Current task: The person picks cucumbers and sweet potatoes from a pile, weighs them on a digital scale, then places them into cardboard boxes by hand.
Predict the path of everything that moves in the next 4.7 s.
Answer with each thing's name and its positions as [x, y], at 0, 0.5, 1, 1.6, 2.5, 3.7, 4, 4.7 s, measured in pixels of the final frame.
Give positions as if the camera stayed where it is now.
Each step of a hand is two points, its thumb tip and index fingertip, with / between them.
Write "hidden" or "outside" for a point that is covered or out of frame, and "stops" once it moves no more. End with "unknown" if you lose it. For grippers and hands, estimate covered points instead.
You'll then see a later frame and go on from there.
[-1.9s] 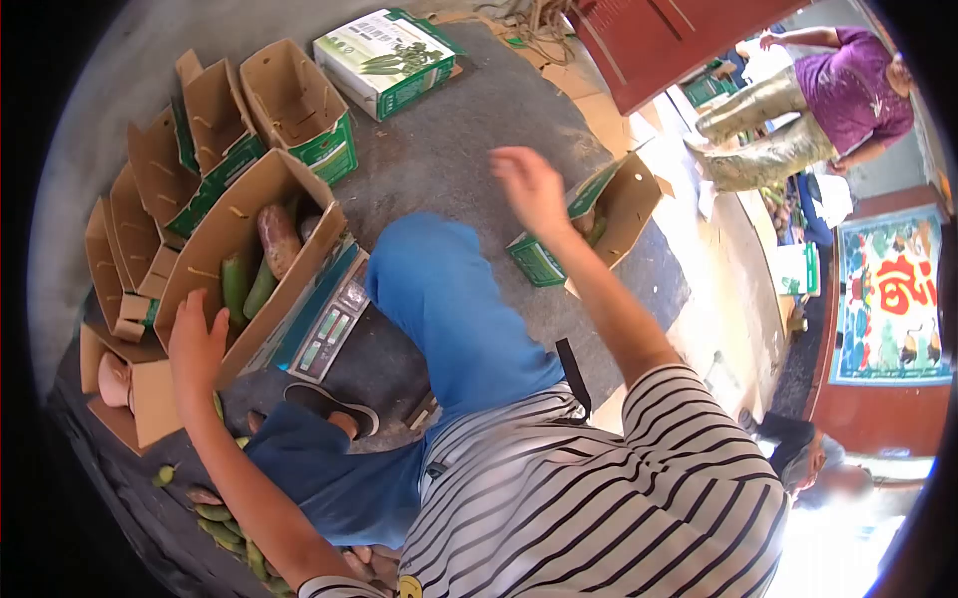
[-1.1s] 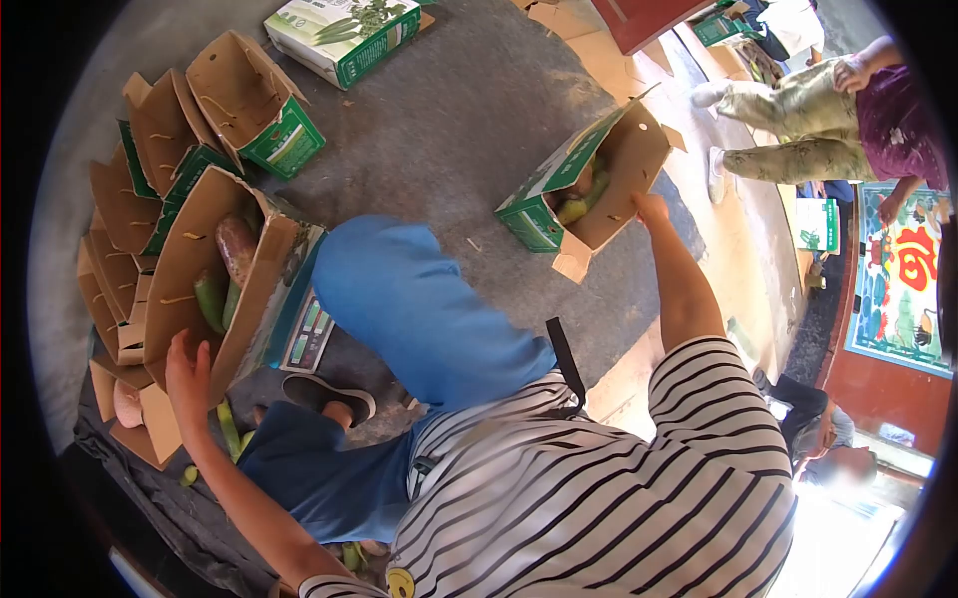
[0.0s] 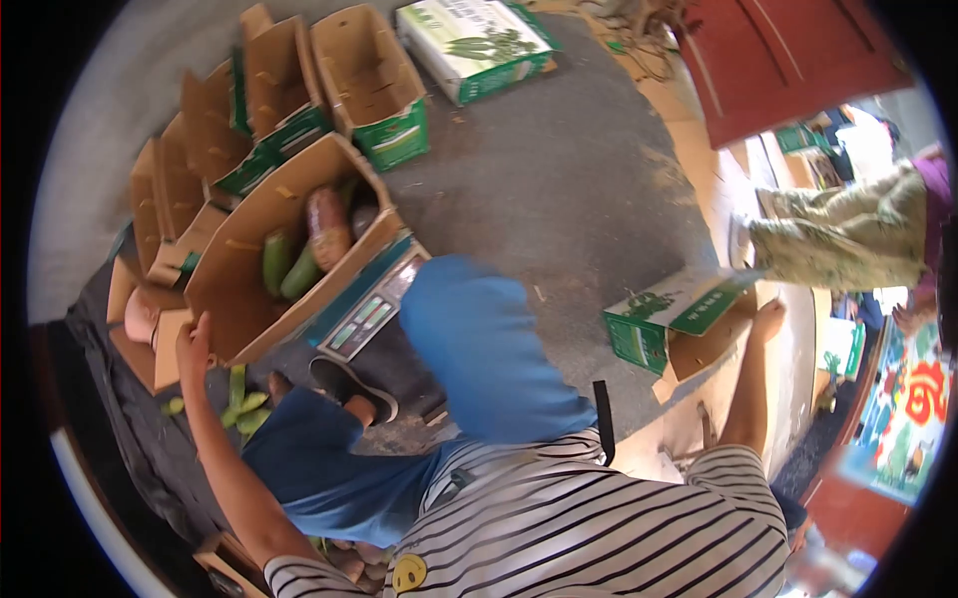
green and white cardboard box: [292, 251] [291, 251] [454, 169] [675, 270] [576, 335] [576, 335] [576, 335] hidden
green and white cardboard box: [368, 85] [368, 85] [368, 85] [368, 85] [368, 85] [420, 152] [280, 224] [285, 253]
left hand: [203, 313]/[202, 329] [210, 315]/[214, 328] [330, 188]/[321, 211] [657, 298]/[646, 292] [332, 310]/[313, 296] [348, 341]/[347, 326] [355, 348]/[353, 334] [351, 329]/[344, 294]
right hand: [774, 299]/[775, 303] [363, 196]/[400, 194] [592, 155]/[603, 159] [740, 252]/[743, 253] [372, 145]/[374, 119] [468, 218]/[458, 200] [310, 269]/[298, 263] [293, 295]/[267, 277]

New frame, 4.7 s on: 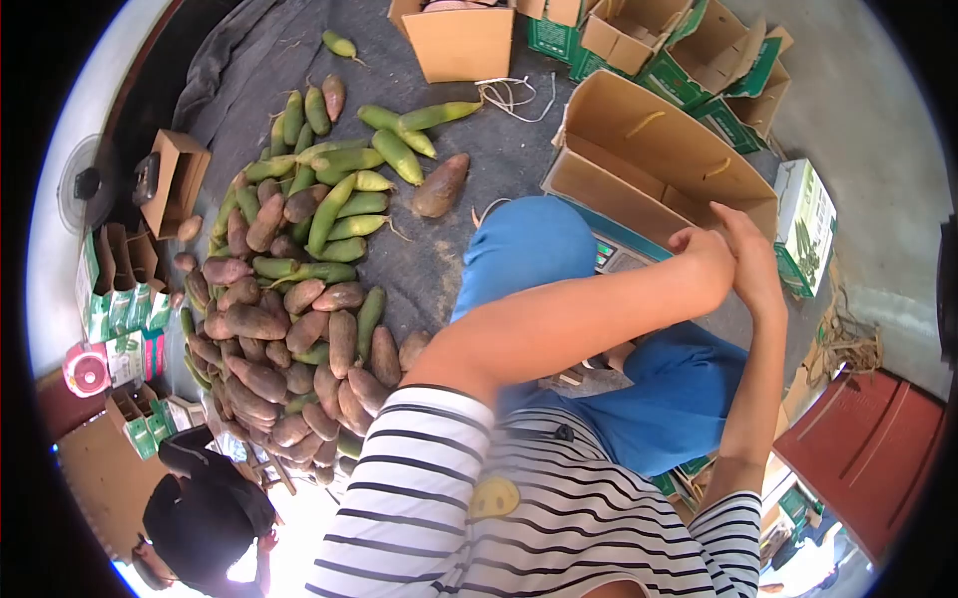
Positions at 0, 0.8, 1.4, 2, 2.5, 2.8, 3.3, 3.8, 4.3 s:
greyish sweet potato: [343, 341] [342, 338] [342, 336] [590, 137] [658, 205] stops
brown sweet potato: [385, 356] [385, 356] [385, 356] [385, 356] [385, 356] [385, 356] [387, 358] [415, 343] [463, 154]
left hand: [688, 296]/[702, 273] [364, 319]/[346, 312] [355, 349]/[330, 349] [575, 187]/[551, 128] [688, 183]/[674, 138] [427, 229]/[413, 210] [414, 357]/[400, 336] [429, 352]/[415, 326] [497, 174]/[424, 118]
right hand: [716, 241]/[719, 206] [688, 236]/[683, 212] [686, 238]/[684, 217] [692, 238]/[688, 233] [689, 240]/[686, 226] stops

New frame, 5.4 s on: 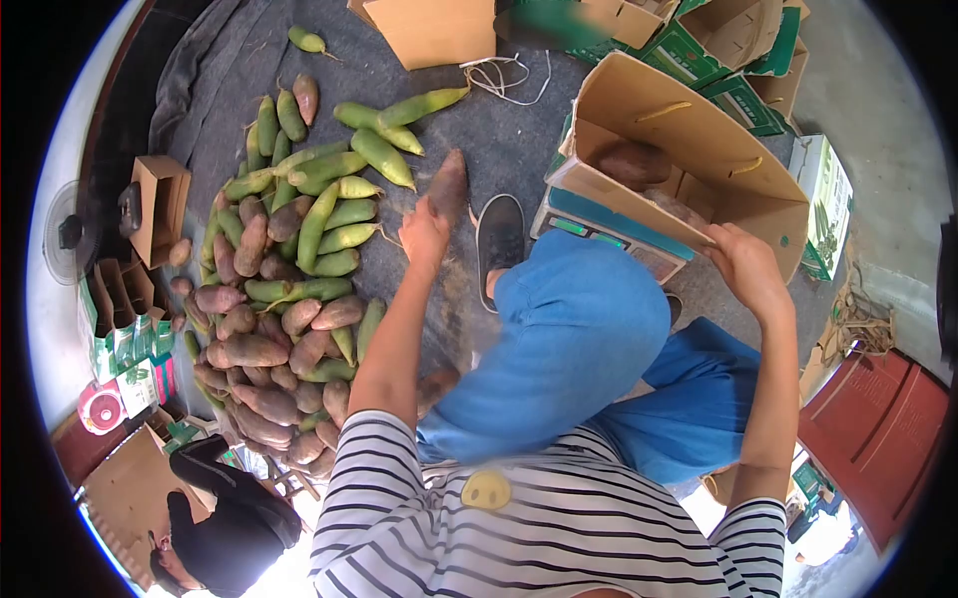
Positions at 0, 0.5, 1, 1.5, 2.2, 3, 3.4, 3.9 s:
tapered reddish sweet potato: [448, 188] [467, 188] [459, 194] [661, 172] [589, 164] stops
green cucumber-like vegetable with root: hidden hidden hidden hidden [372, 322] [374, 314] [368, 235] [685, 190]
left hand: [447, 220]/[420, 197] [479, 215]/[440, 199] [465, 242]/[457, 204] [685, 185]/[684, 100] [377, 330]/[367, 316] [391, 331]/[383, 327] [328, 272]/[328, 260] [667, 189]/[670, 157]

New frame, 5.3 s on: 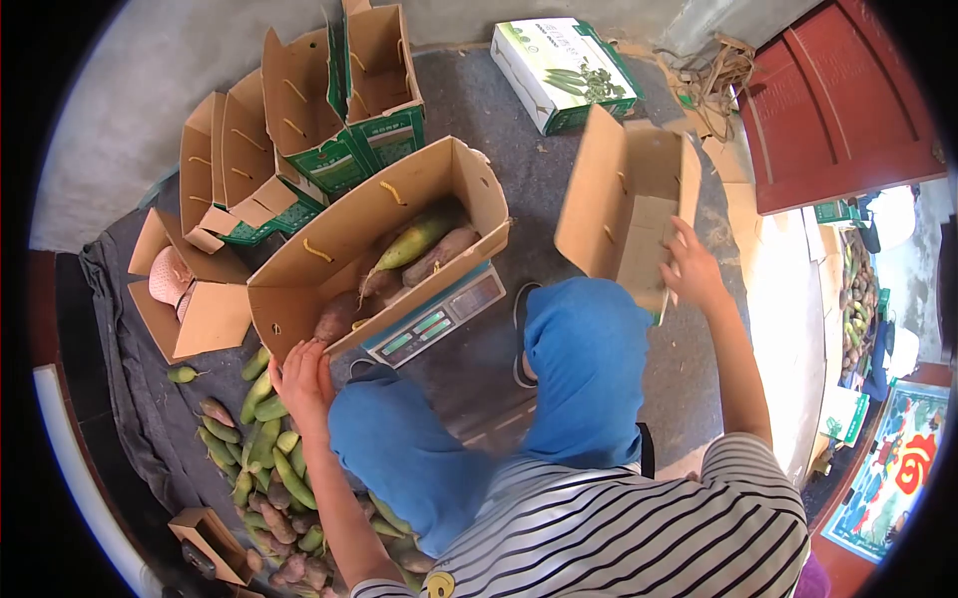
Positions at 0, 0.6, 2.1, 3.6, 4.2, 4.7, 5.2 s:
green and white cardboard box: [629, 212] [686, 189] [468, 82] stops
small round sweet potato: hidden hidden hidden [352, 447] [341, 266] [376, 283] [376, 283]
left hand: [320, 357]/[319, 346] [322, 357]/[318, 347] [330, 372]/[328, 356] [359, 451]/[328, 453] [282, 356]/[205, 339] [331, 453]/[317, 450] [309, 489]/[289, 497]
right hand: [669, 265]/[668, 243] [715, 270]/[716, 261] unknown

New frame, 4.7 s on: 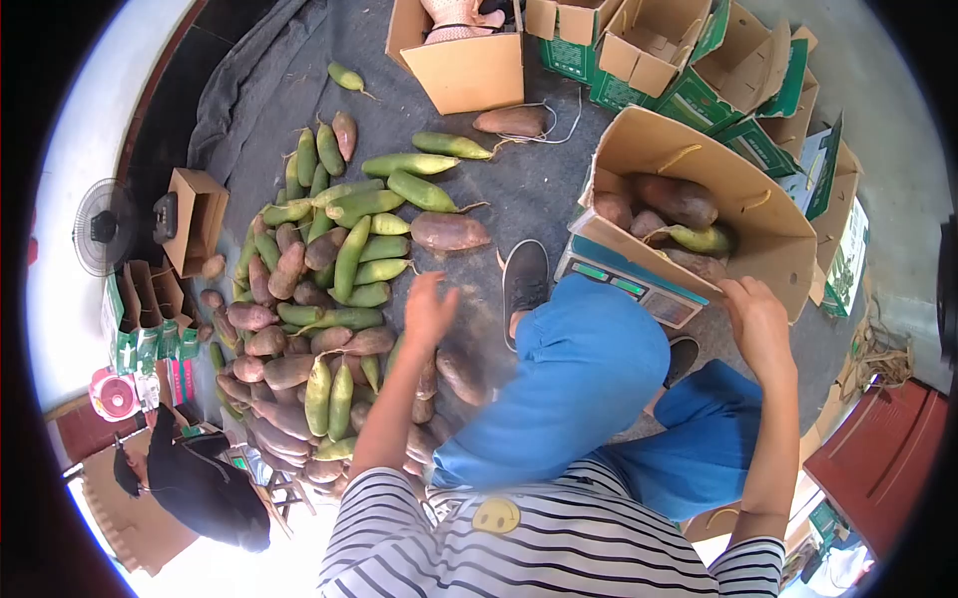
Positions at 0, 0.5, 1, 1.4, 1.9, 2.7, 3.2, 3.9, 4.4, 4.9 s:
green and white cardboard box: [696, 214] [696, 214] [696, 214] [696, 214] [696, 214] [711, 224] [703, 219] [716, 229] stops
green and white cardboard box: hidden hidden hidden hidden [780, 495] [780, 495] [780, 495] [730, 493] [794, 450] [830, 355]
long green cucumber-like vegetable: [349, 259] [351, 251] [375, 256] [470, 231] [710, 235] [718, 275] stops
left hand: [453, 291]/[440, 273] [356, 280]/[327, 266] [393, 284]/[372, 278] [492, 287]/[475, 255] [689, 246]/[711, 194] [758, 282]/[756, 240] [735, 287]/[737, 261] [712, 322]/[723, 294] [702, 305]/[715, 284] [703, 306]/[718, 287]
right hand: [731, 304]/[727, 289] [726, 297]/[720, 281] [730, 298]/[724, 282] [740, 312]/[735, 296] [740, 315]/[738, 302] [757, 321]/[764, 315] [760, 318]/[763, 309] [759, 494]/[767, 508] [778, 469]/[778, 473] [823, 372]/[825, 363]

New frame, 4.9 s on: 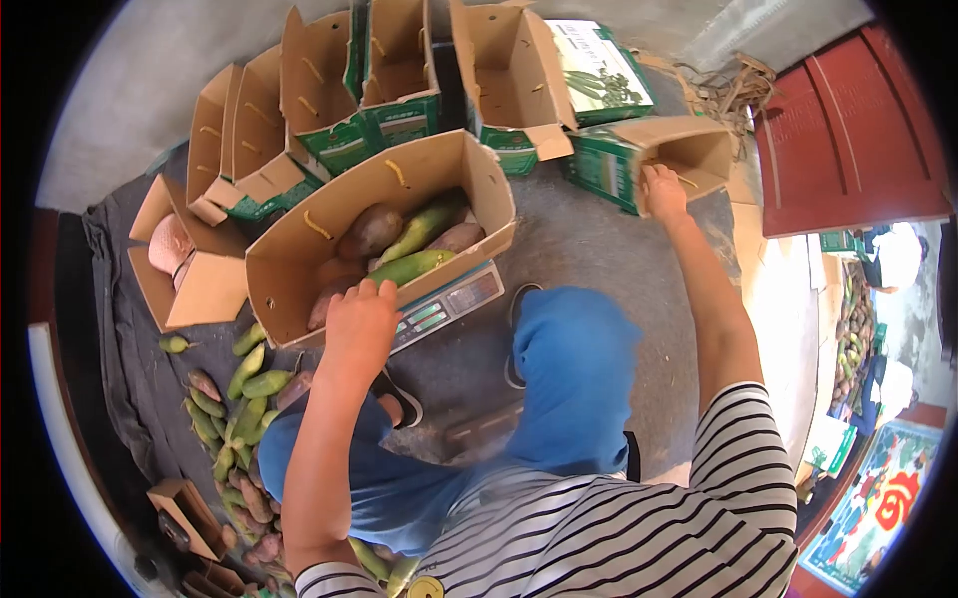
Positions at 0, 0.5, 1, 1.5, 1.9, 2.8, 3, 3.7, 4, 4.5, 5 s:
green and white cardboard box: [380, 235] [373, 238] [362, 243] [340, 262] [334, 264] [700, 365] [715, 383] [752, 376] stops
green and white cardboard box: [651, 161] [648, 171] [628, 120] [637, 128] [637, 128] [637, 128] [637, 128] [637, 128] [639, 124] [632, 223] [615, 233]
left hand: [394, 318]/[385, 297] [374, 313]/[381, 299] [371, 314]/[377, 298] [367, 315]/[371, 299] [372, 304]/[376, 295] [695, 384]/[701, 378] [590, 323]/[611, 299] [436, 325]/[430, 302] [440, 329]/[428, 310] [443, 335]/[429, 319] [422, 335]/[419, 323]
right hand: [654, 185]/[650, 175] [600, 175]/[622, 173] [585, 120]/[591, 105] [460, 130]/[451, 109] [390, 180]/[396, 165] [713, 400]/[713, 405] [722, 426]/[716, 435] [679, 239]/[676, 234] [587, 146]/[596, 122] [678, 283]/[688, 296] [614, 271]/[622, 257]

